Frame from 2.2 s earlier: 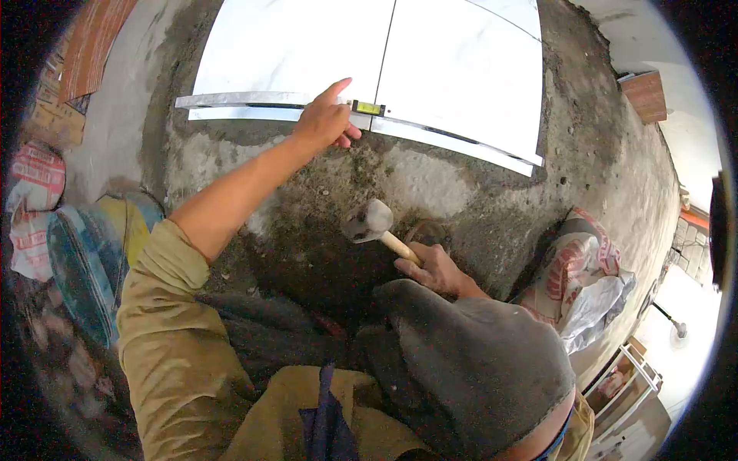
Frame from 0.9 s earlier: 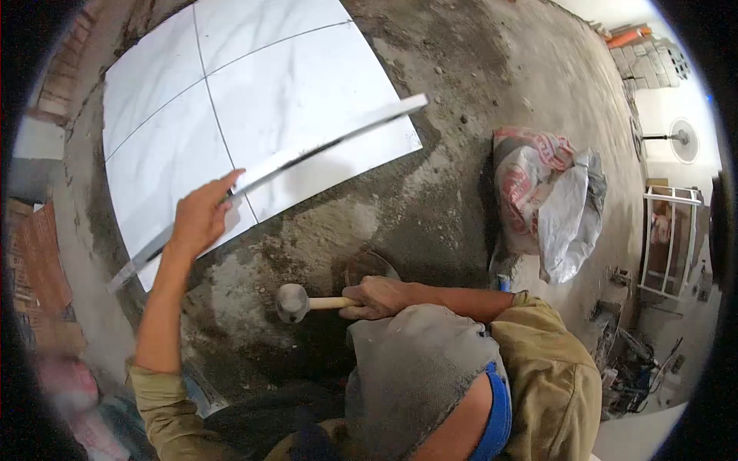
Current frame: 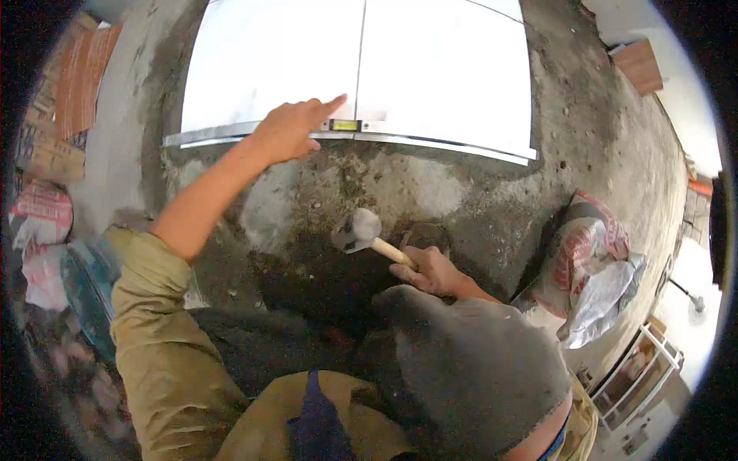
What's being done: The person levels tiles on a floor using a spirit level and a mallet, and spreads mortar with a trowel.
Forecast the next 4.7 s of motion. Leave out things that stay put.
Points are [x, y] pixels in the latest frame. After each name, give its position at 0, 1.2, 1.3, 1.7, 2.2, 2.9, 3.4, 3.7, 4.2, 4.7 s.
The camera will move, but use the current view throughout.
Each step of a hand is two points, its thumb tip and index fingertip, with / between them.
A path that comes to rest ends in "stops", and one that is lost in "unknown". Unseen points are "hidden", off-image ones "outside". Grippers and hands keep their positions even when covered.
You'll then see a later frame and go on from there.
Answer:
silver spirit level: [344, 129] [326, 132] [324, 132] [309, 128] [309, 128] outside [390, 42] [376, 79] [357, 85] [356, 83]
left hand: [314, 144]/[342, 97] [271, 132]/[292, 106] [270, 134]/[291, 104] [238, 71]/[230, 89] [362, 148]/[350, 109] unknown
right hand: [395, 271]/[406, 266] [392, 269]/[405, 265] [392, 268]/[404, 264] [393, 268]/[404, 264] [392, 268]/[402, 264] [401, 275]/[405, 271] [413, 273]/[415, 273] [409, 270]/[412, 270] [399, 269]/[409, 266] [398, 267]/[407, 266]

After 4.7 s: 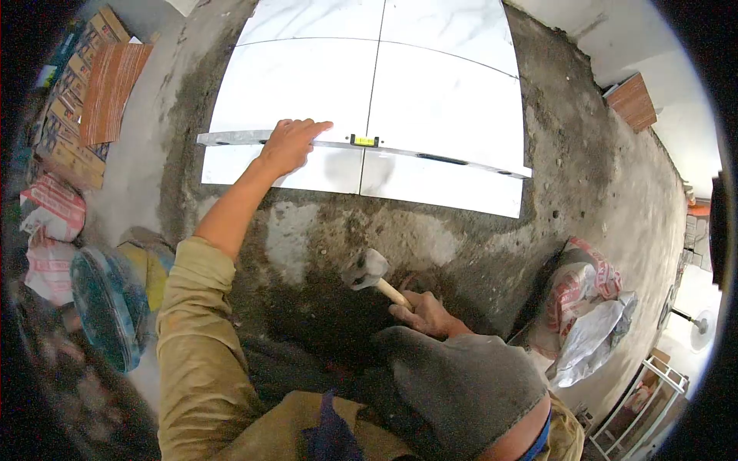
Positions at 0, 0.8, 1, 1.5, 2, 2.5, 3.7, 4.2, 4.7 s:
silver spirit level: [364, 144] [365, 144] [362, 96] [314, 17] [342, 22] stops
rubber mallet with wooden handle: [382, 284] [383, 284] [381, 282] [388, 281] [405, 268] [404, 129] [406, 91] stops
left hand: [308, 145]/[328, 125] [276, 150]/[274, 127] [270, 121]/[267, 111] [293, 93]/[282, 80] [320, 77]/[303, 57] [232, 212]/[233, 185] [146, 351]/[149, 335] outside outside
right hand: [393, 311]/[402, 310] [393, 308]/[403, 305] [396, 309]/[403, 311] [402, 307]/[405, 311] [413, 294]/[416, 295] [420, 182]/[426, 160] [291, 262]/[311, 252] outside unknown

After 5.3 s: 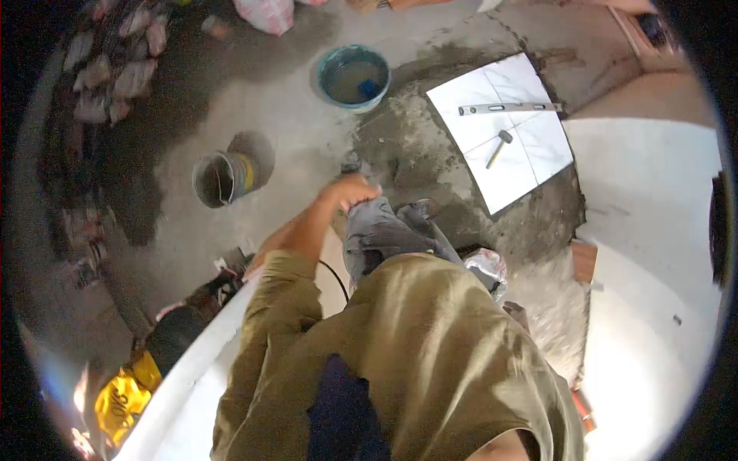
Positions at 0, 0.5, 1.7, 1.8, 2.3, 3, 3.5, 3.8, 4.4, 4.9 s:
left hand: [374, 188]/[366, 191] [232, 196]/[237, 202] unknown
right hand: [513, 305]/[505, 301] [472, 275]/[473, 271] [228, 175]/[226, 176] [211, 165]/[210, 165] [246, 184]/[247, 181] [242, 186]/[241, 185] [242, 190]/[241, 187] [176, 209]/[176, 209] [133, 283]/[133, 283] [207, 207]/[207, 208]

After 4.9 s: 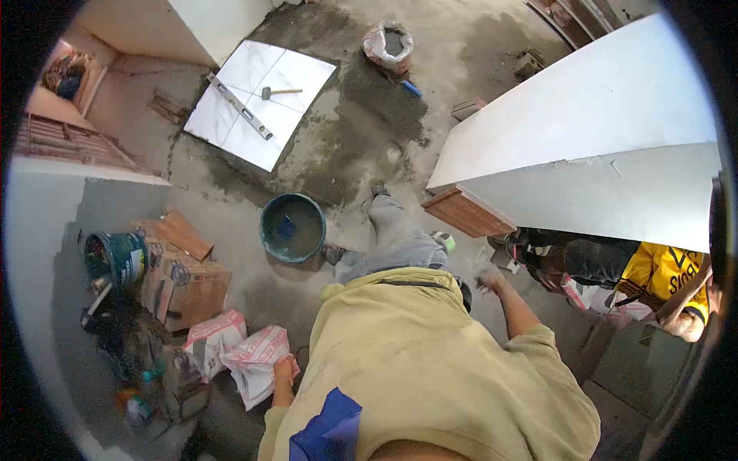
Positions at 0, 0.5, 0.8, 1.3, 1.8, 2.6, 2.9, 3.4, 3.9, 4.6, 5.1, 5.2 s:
teal bucket of water with yellow label: [292, 228] [292, 228] [292, 228] [292, 228] [272, 224] [227, 219] stops
left hand: [289, 360]/[290, 361] [279, 321]/[276, 316] [299, 339]/[290, 343] [276, 247]/[266, 260] [254, 251]/[250, 248] [219, 243]/[215, 245] [257, 252]/[257, 255] [347, 222]/[346, 229] [317, 244]/[321, 247] [322, 150]/[325, 157] [340, 157]/[343, 163] [335, 167]/[337, 174]
right hand: [473, 280]/[473, 281] [447, 182]/[449, 168] [390, 171]/[388, 168] [316, 213]/[319, 199] [292, 203]/[292, 202] [238, 190]/[237, 187] [305, 187]/[302, 184] [411, 208]/[405, 210] [388, 189]/[390, 193] [401, 44]/[409, 50] [400, 57]/[402, 57] [405, 67]/[405, 63]

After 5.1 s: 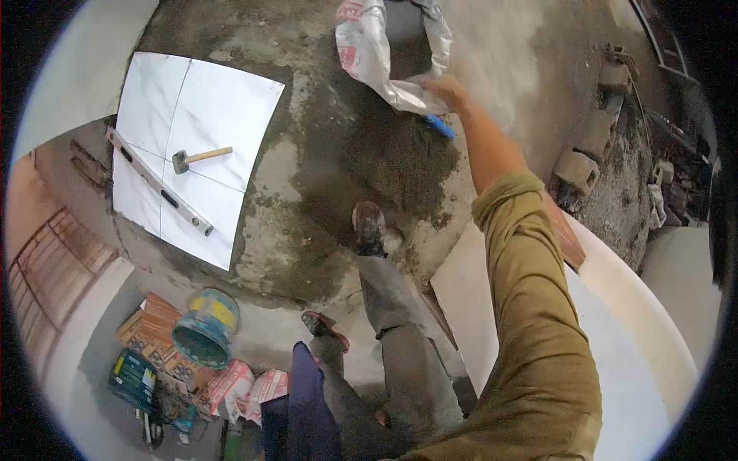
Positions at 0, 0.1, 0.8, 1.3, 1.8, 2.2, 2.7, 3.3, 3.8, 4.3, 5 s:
open white and red cement sack: [393, 52] [395, 48] [393, 115] [398, 122] [292, 367] [271, 384] [285, 375] [290, 378] [303, 381] [366, 381] [379, 371]
left hand: [306, 360]/[312, 358] [304, 366]/[307, 362] [370, 150]/[344, 149] [335, 147]/[327, 149] [282, 410]/[287, 405] [270, 410]/[275, 407] [288, 397]/[295, 399] [281, 395]/[286, 399] [293, 400]/[295, 400] [345, 406]/[340, 402] [318, 437]/[320, 432]
right hand: [421, 87]/[428, 85] [431, 101]/[432, 88] [409, 179]/[417, 183] [437, 173]/[436, 178] [336, 389]/[342, 386] [294, 389]/[295, 386] [295, 387]/[299, 384] [312, 384]/[313, 381] [331, 396]/[332, 392] [379, 403]/[380, 403] [381, 417]/[382, 417]

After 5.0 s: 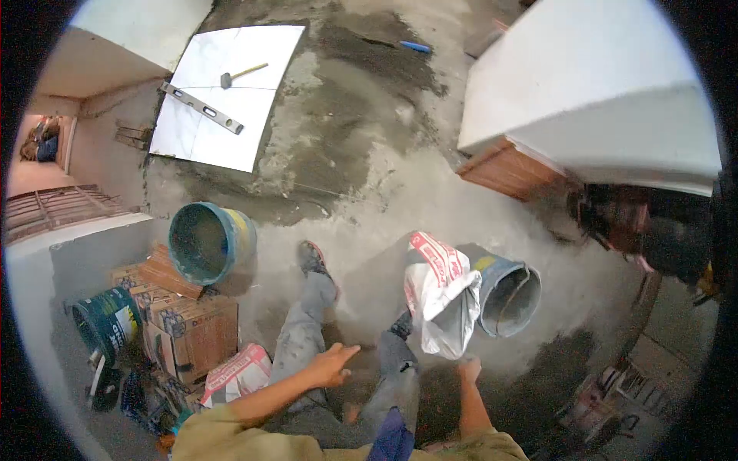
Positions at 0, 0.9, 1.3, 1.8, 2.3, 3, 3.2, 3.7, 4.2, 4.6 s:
trowel with blue handle: [411, 46] [411, 46] [401, 47] [407, 38] [394, 30] outside outside outside [261, 13] [277, 13]
left hand: [351, 370]/[355, 360] [238, 270]/[243, 281] [282, 197]/[289, 222] [303, 150]/[311, 179] [307, 100]/[313, 135] outside outside outside outside outside
right hand: [461, 355]/[463, 358] [432, 85]/[440, 93] [416, 38]/[415, 37] [406, 33]/[411, 36] [386, 22]/[389, 25] outside outside outside [267, 9]/[267, 9] [282, 7]/[282, 6]

